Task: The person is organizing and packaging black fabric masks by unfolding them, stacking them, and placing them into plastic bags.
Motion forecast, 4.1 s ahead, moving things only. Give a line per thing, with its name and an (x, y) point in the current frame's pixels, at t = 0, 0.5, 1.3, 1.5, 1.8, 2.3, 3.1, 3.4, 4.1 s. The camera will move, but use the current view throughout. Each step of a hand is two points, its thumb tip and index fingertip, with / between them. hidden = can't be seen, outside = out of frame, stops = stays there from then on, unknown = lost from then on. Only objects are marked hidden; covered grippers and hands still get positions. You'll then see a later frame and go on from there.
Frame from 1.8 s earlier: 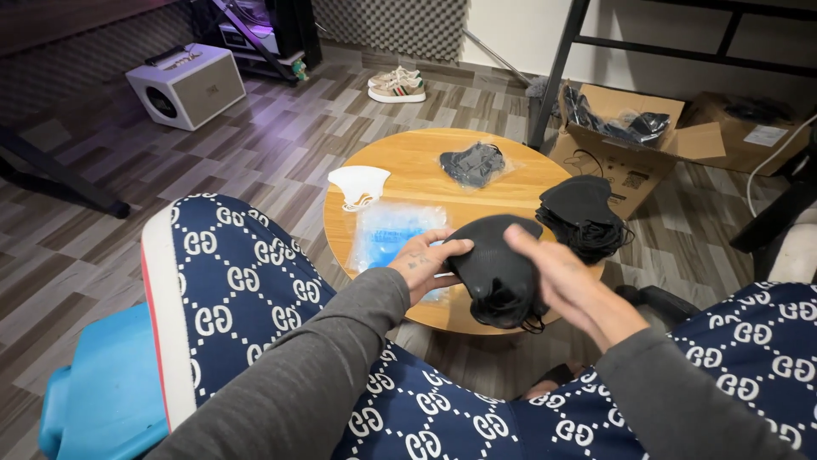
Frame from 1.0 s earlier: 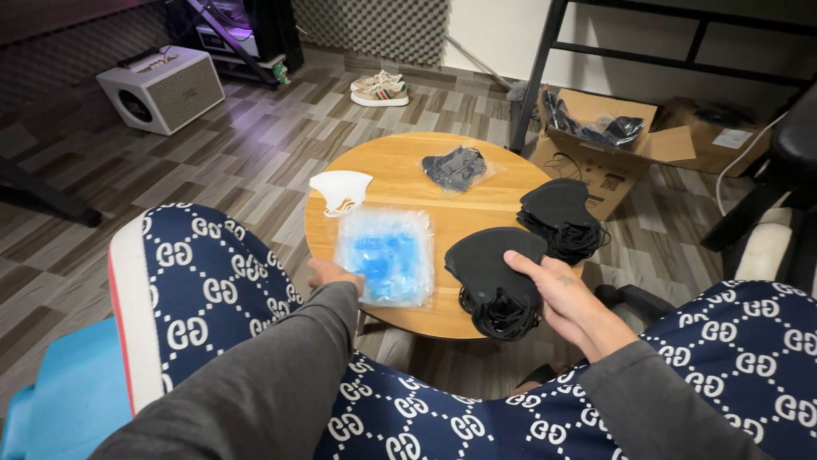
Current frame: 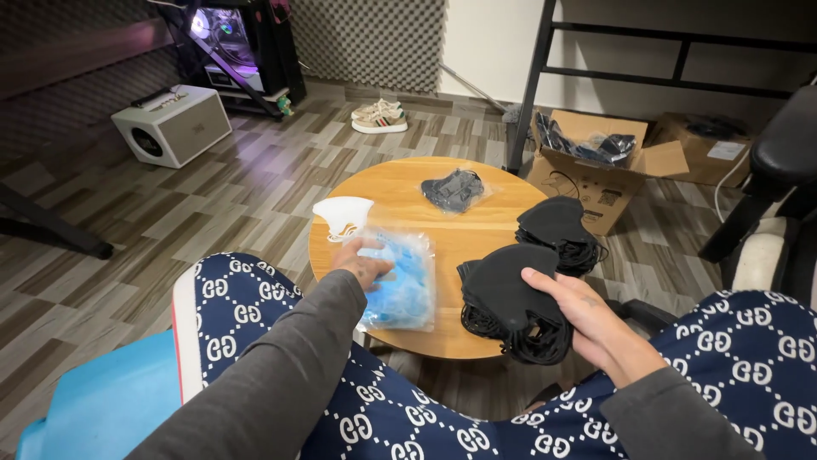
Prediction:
stack of black masks: (513, 291) (505, 263) (499, 210) (490, 217) (484, 218) (459, 240) (468, 253) (457, 258) (448, 257)
clear plastic bag: (398, 279) (398, 275) (444, 244) (446, 234) (450, 240) (447, 239) (451, 249) stops
left hand: (394, 265)/(384, 251) (407, 244)/(404, 239) (443, 253)/(436, 243) (443, 256)/(436, 239) (463, 259)/(453, 240) (455, 251)/(447, 243) (426, 249)/(416, 235) (433, 259)/(422, 250) (447, 256)/(431, 254)
right hand: (517, 266)/(519, 270) (502, 247)/(504, 237) (495, 197)/(496, 185) (490, 206)/(491, 194) (477, 208)/(477, 197) (469, 244)/(474, 237) (486, 255)/(487, 248) (474, 249)/(469, 260) (490, 237)/(479, 238)

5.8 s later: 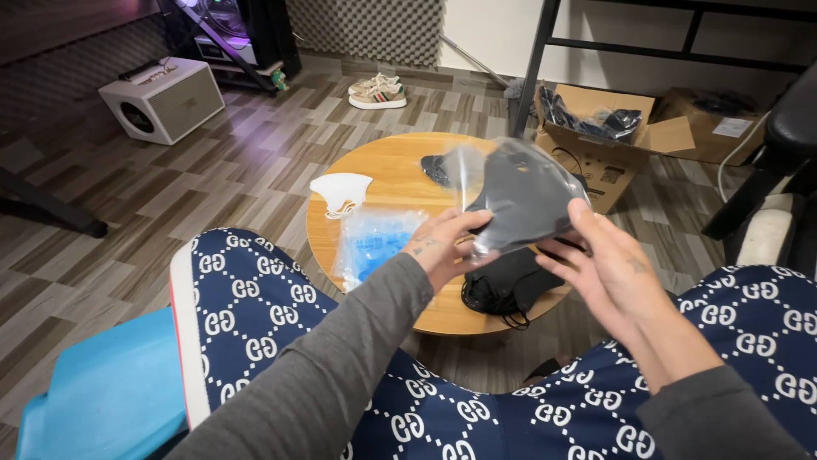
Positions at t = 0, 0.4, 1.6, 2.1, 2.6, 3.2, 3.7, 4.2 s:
stack of black masks: (523, 198) (752, 210) hidden hidden hidden hidden hidden hidden
clear plastic bag: (513, 195) (731, 209) hidden hidden hidden hidden hidden hidden
black fabric mask: (511, 276) (511, 276) (511, 276) (511, 276) (511, 276) (511, 276) (473, 252) (489, 238)
left hand: (493, 214)/(488, 216) (511, 233)/(508, 227) (410, 229)/(411, 230) (401, 236)/(402, 236) (384, 219)/(373, 248) (389, 229)/(376, 256) stops
right hand: (572, 202)/(558, 211) (720, 165)/(744, 178) outside unknown

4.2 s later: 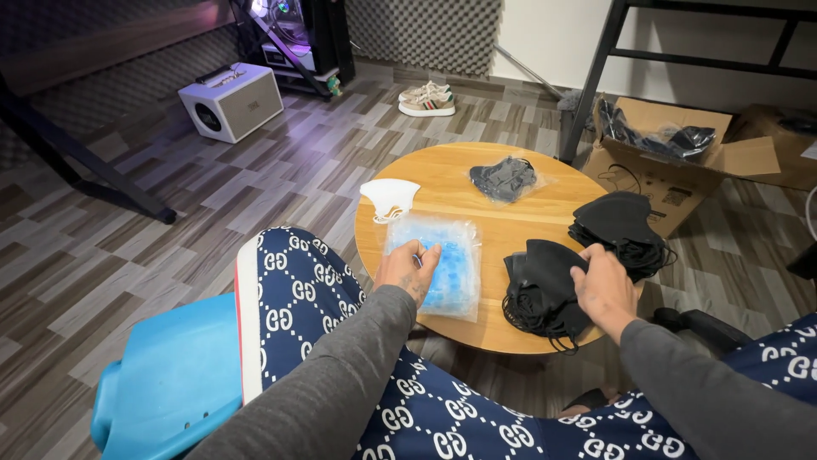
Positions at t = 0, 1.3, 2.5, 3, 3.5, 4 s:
black fabric mask: (557, 272) (455, 274) (450, 271) hidden hidden hidden
black fabric mask: hidden (539, 283) (570, 268) (485, 282) stops
left hand: (436, 246)/(423, 272) (456, 259)/(446, 263) (444, 252)/(431, 254) (467, 240)/(457, 258) (480, 241)/(476, 249) (457, 235)/(471, 236)
right hand: (575, 270)/(583, 260) (549, 273)/(564, 248) (597, 255)/(592, 246) (510, 277)/(510, 270) (506, 266)/(498, 272) (512, 269)/(501, 278)

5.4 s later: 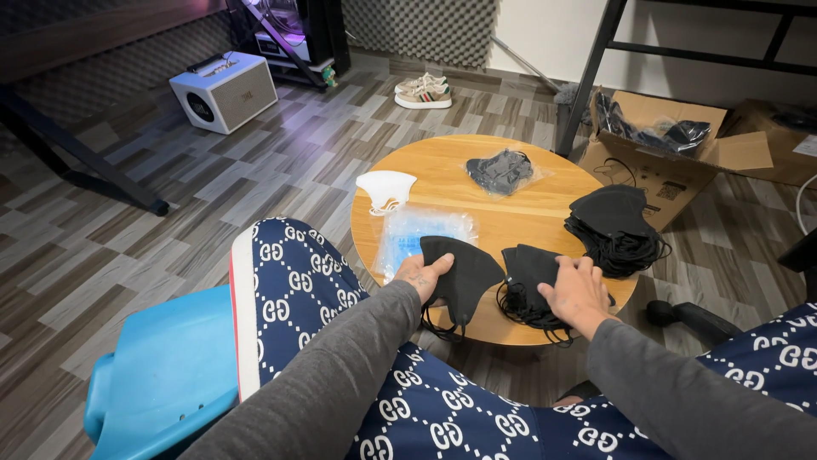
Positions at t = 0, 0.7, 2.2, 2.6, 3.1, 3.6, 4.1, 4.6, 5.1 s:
black fabric mask: (536, 271) (555, 265) (470, 265) (475, 266) (486, 268) (479, 271) (462, 271) (465, 271) (453, 267)
left hand: (458, 252)/(453, 259) (457, 252)/(450, 258) (465, 244)/(463, 246) (452, 217)/(453, 244) (443, 218)/(458, 213) (455, 215)/(471, 231) (457, 253)/(445, 258) (459, 254)/(451, 260) (445, 252)/(433, 258)
right hand: (543, 285)/(562, 259) (568, 270)/(582, 257) (505, 260)/(506, 252) (504, 262)/(512, 263) (511, 251)/(495, 257) (499, 247)/(484, 256) (528, 279)/(538, 262) (537, 281)/(547, 270) (537, 278)/(550, 266)

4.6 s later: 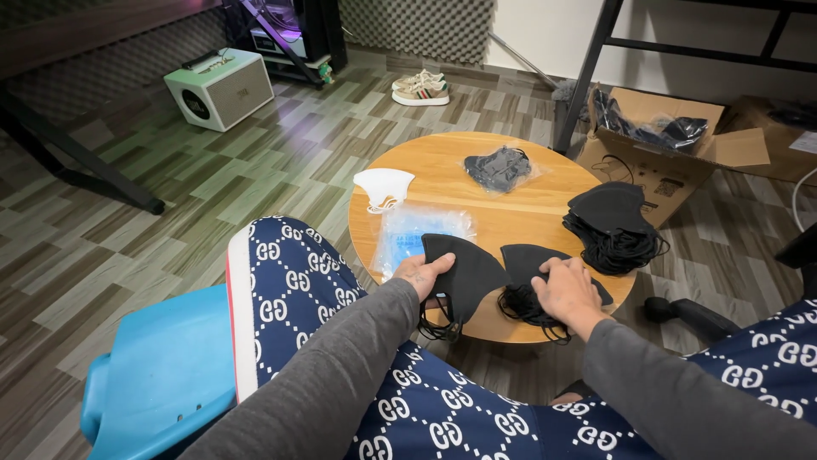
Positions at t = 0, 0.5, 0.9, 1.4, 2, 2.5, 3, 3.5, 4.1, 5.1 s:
black fabric mask: (530, 266) (530, 266) (530, 266) (545, 273) (548, 251) (477, 265) (478, 265) (477, 266) (461, 268) (463, 270)
left hand: (458, 252)/(450, 258) (444, 250)/(431, 257) (447, 252)/(434, 257) (448, 253)/(436, 258) (453, 243)/(441, 248) (470, 242)/(465, 247) (461, 224)/(452, 232) (437, 214)/(453, 220) (455, 251)/(445, 261) (453, 255)/(446, 264)
right hand: (536, 279)/(546, 268) (535, 277)/(549, 264) (552, 283)/(574, 257) (570, 275)/(580, 263) (572, 243)/(568, 231) (502, 255)/(511, 257) (500, 243)/(492, 249) (498, 246)/(485, 251) (537, 260)/(545, 253) (567, 276)/(580, 260)

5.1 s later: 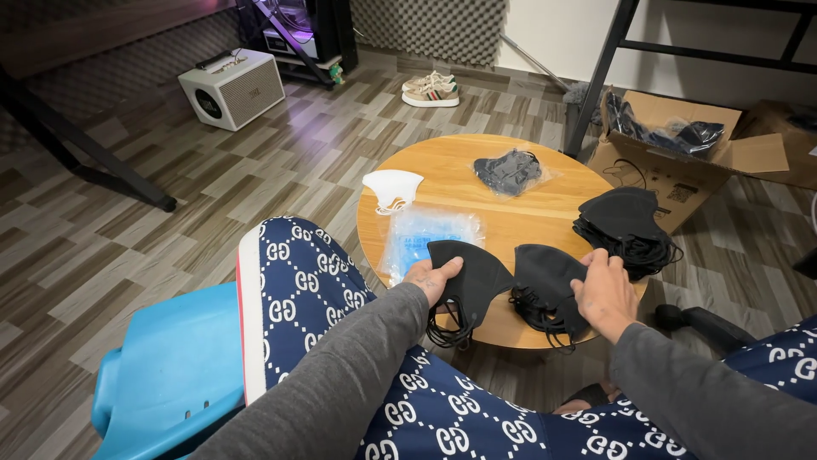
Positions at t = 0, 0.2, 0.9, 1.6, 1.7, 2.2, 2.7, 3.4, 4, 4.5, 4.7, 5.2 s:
black fabric mask: (470, 275) (469, 274) (446, 247) hidden hidden hidden hidden hidden hidden hidden hidden hidden
black fabric mask: (551, 277) (556, 272) (503, 274) (483, 275) (481, 274) (490, 271) (490, 275) (473, 276) (472, 277) (468, 270) (469, 265) hidden
black fabric mask: hidden hidden hidden hidden hidden hidden hidden (545, 272) (552, 271) (566, 256) (565, 266) (486, 276)
left hand: (459, 259)/(452, 268) (466, 257)/(459, 267) (467, 245)/(455, 255) (472, 228)/(462, 254) (473, 240)/(461, 253) (456, 222)/(469, 221) (482, 240)/(482, 255) (464, 263)/(453, 269) (464, 263)/(455, 269) (462, 256)/(451, 262) (465, 251)/(454, 258) (482, 255)/(480, 263)
right hand: (575, 282)/(588, 266) (584, 275)/(592, 263) (537, 269)/(536, 258) (515, 271)/(520, 275) (513, 265)/(511, 277) (515, 254)/(501, 265) (508, 256)/(498, 259) (555, 295)/(573, 265) (561, 294)/(588, 259) (596, 252)/(593, 247) (573, 255)/(570, 246) (513, 268)/(521, 265)

